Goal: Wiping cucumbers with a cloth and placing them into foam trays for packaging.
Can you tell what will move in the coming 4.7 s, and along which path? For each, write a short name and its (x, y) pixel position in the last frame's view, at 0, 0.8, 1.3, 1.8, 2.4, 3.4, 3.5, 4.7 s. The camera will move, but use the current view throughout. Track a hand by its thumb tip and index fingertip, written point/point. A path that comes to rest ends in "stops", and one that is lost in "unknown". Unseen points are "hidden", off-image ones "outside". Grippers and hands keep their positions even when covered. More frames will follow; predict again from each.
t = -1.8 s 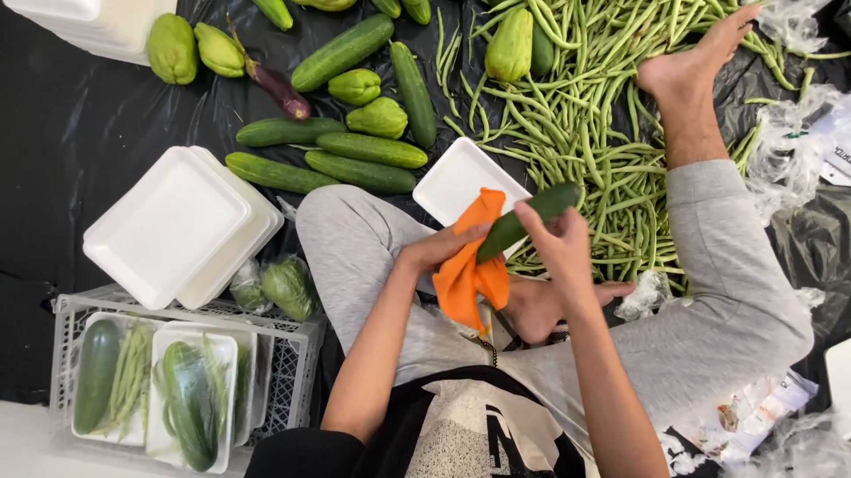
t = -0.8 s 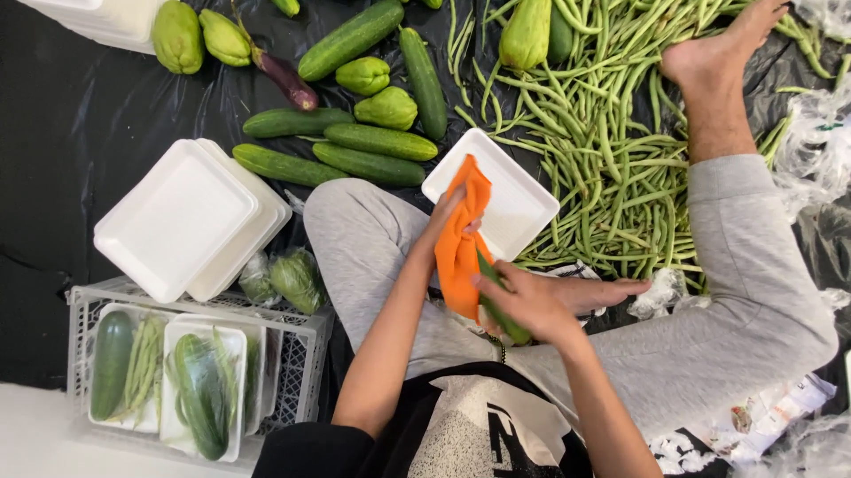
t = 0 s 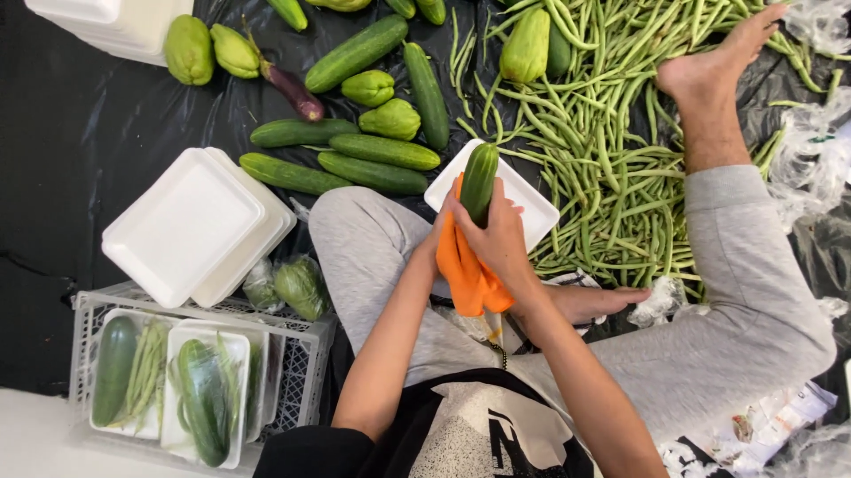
green cucumber: (477, 190) (465, 264) (523, 251) (470, 277) (496, 251) (465, 232) (468, 228) (480, 248)
orange cloth: (467, 272) (445, 260) (464, 260) (449, 268) (458, 272) (447, 253) (448, 254) (500, 278)
left hand: (452, 181)/(489, 195) (428, 178)/(480, 189) (461, 189)/(487, 205) (472, 210)/(480, 204) (458, 190)/(480, 226) (460, 190)/(488, 192) (462, 190)/(490, 191) (427, 219)/(486, 226)
right hand: (447, 208)/(476, 195) (446, 303)/(482, 241) (523, 238)/(515, 227) (440, 287)/(447, 251) (488, 264)/(514, 229) (458, 252)/(463, 249) (466, 242)/(465, 248) (464, 289)/(473, 257)

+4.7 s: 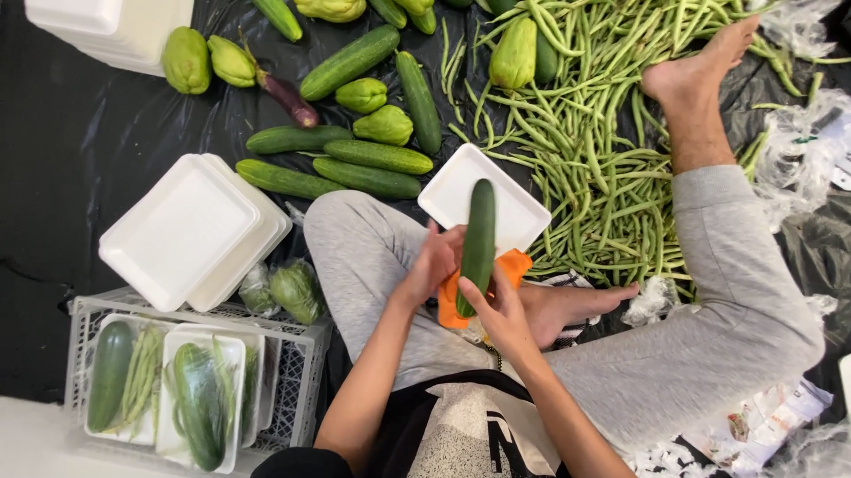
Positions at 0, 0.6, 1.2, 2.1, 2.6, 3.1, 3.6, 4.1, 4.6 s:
green cucumber: (479, 247) (448, 207) (460, 215) (458, 183) (464, 200) (464, 231) (457, 206) (467, 209) (466, 231)
orange cloth: (499, 276) (484, 292) (435, 275) (451, 235) (452, 259) (480, 188) (442, 262) (439, 267) (480, 198)
left hand: (426, 218)/(485, 226) (438, 175)/(460, 187) (449, 188)/(453, 177) (444, 195)/(455, 188) (447, 193)/(457, 189) (457, 206)/(472, 204) (444, 193)/(452, 187) (448, 191)/(465, 193) (466, 201)/(476, 199)
right hand: (463, 288)/(471, 257) (487, 320)/(478, 299) (428, 285)/(433, 254) (440, 226)/(455, 202) (443, 255)/(451, 231) (477, 172)/(485, 159) (433, 262)/(442, 235) (440, 259)/(446, 250) (477, 194)/(483, 175)

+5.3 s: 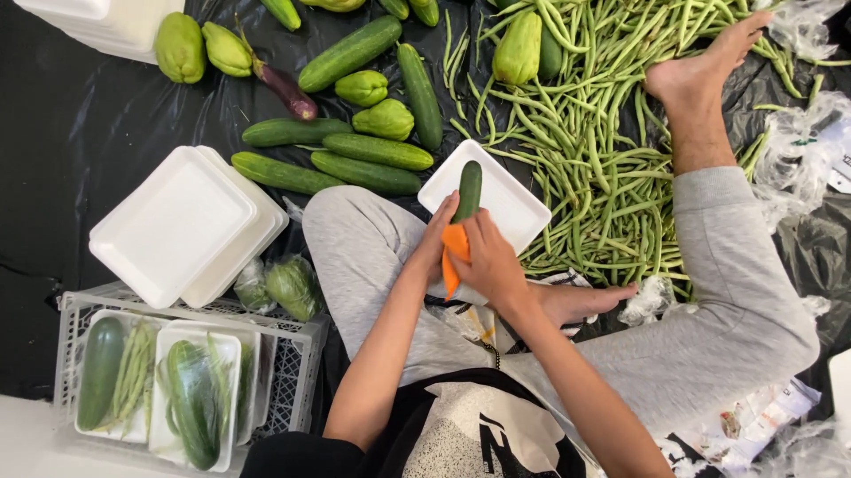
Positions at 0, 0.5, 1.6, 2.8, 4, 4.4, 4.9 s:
green cucumber: (467, 202) (485, 197) (466, 212) (459, 203) (466, 231) (453, 205) (474, 211)
orange cloth: (453, 252) (454, 244) (448, 276) (458, 236) (484, 199) (469, 244) (471, 247)
left hand: (449, 198)/(460, 196) (459, 198)/(470, 194) (455, 194)/(460, 184) (449, 188)/(470, 191) (462, 208)/(477, 206) (435, 193)/(461, 191) (460, 198)/(471, 184)
right hand: (448, 251)/(462, 226) (459, 240)/(464, 220) (438, 287)/(448, 252) (451, 249)/(460, 217) (474, 202)/(486, 173) (460, 246)/(471, 211) (469, 256)/(472, 220)

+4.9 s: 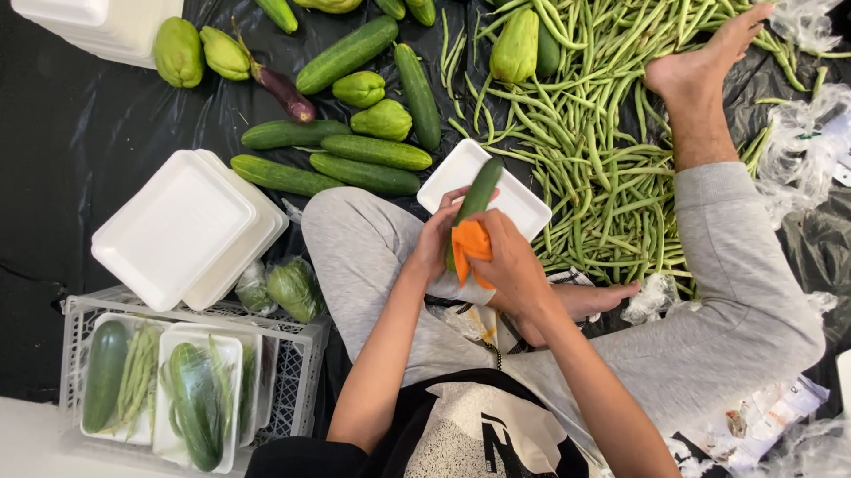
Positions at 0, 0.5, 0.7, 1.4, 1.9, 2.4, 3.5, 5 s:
green cucumber: (472, 208) (472, 236) (473, 234) (469, 206) (470, 219) (464, 218) (462, 224) (468, 220)
orange cloth: (469, 246) (475, 192) (475, 190) (450, 256) (496, 196) (464, 199) (470, 177) (482, 176)
left hand: (458, 196)/(469, 182) (466, 213)/(477, 196) (465, 213)/(477, 201) (456, 189)/(467, 181) (462, 198)/(479, 198) (453, 195)/(472, 200) (459, 200)/(468, 195) (459, 192)/(480, 204)
right hand: (467, 254)/(470, 218) (481, 184)/(479, 163) (485, 178)/(474, 166) (443, 262)/(458, 244) (491, 191)/(499, 173) (463, 207)/(472, 180) (465, 174)/(476, 167) (474, 153)/(468, 143)

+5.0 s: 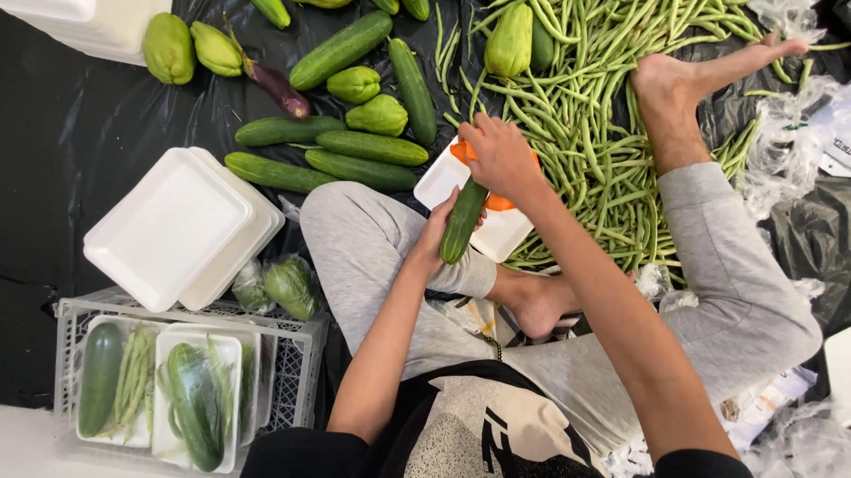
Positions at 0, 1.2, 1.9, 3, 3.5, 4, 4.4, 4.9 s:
green cucumber: (465, 216) (450, 163) (449, 245) (458, 233) (457, 172) (473, 177) (461, 240) (465, 195)
orange cloth: (479, 173) (433, 243) (454, 219) (449, 166) (432, 229) (447, 234) (464, 193) (446, 241)
left hand: (456, 189)/(477, 201) (440, 185)/(450, 173) (445, 198)/(453, 185) (455, 195)/(469, 181) (453, 198)/(467, 194) (455, 191)/(474, 189) (446, 188)/(472, 186) (446, 183)/(453, 168)
right hand: (471, 149)/(464, 140) (423, 208)/(425, 192) (427, 180)/(442, 171) (449, 128)/(444, 118) (419, 215)/(429, 200) (437, 212)/(447, 205) (455, 148)/(472, 152) (420, 253)/(435, 244)

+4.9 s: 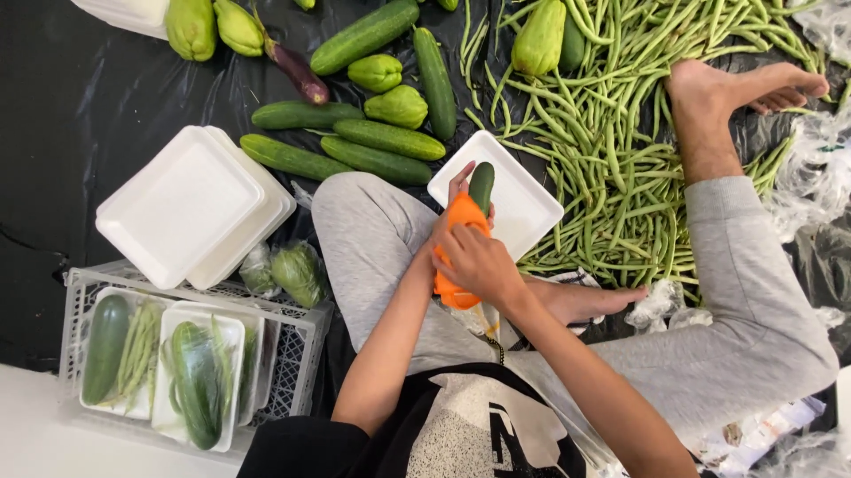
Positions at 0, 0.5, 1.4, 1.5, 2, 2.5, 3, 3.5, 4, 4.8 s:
green cucumber: (480, 193) (460, 244) (462, 280) (475, 191) (489, 203) (472, 246) (476, 220) (464, 234) (456, 238) (471, 219)
orange cloth: (459, 239) (480, 216) (465, 226) (455, 244) (464, 249) (484, 200) (469, 281) (477, 240) (464, 198) (493, 278)
left hand: (461, 179)/(470, 165) (459, 180)/(486, 171) (458, 199)/(472, 194) (464, 190)/(478, 179) (481, 194)/(487, 192) (472, 190)/(481, 185) (467, 176)/(477, 173) (463, 172)/(477, 167) (440, 178)/(471, 175) (454, 174)/(472, 180)
right hand: (431, 250)/(447, 241) (462, 225)/(477, 208) (449, 217)/(464, 214) (440, 243)/(451, 237) (454, 257)/(460, 252) (477, 180)/(493, 181) (459, 261)/(478, 263) (467, 205)/(480, 210) (462, 171)/(472, 171) (471, 270)/(495, 250)

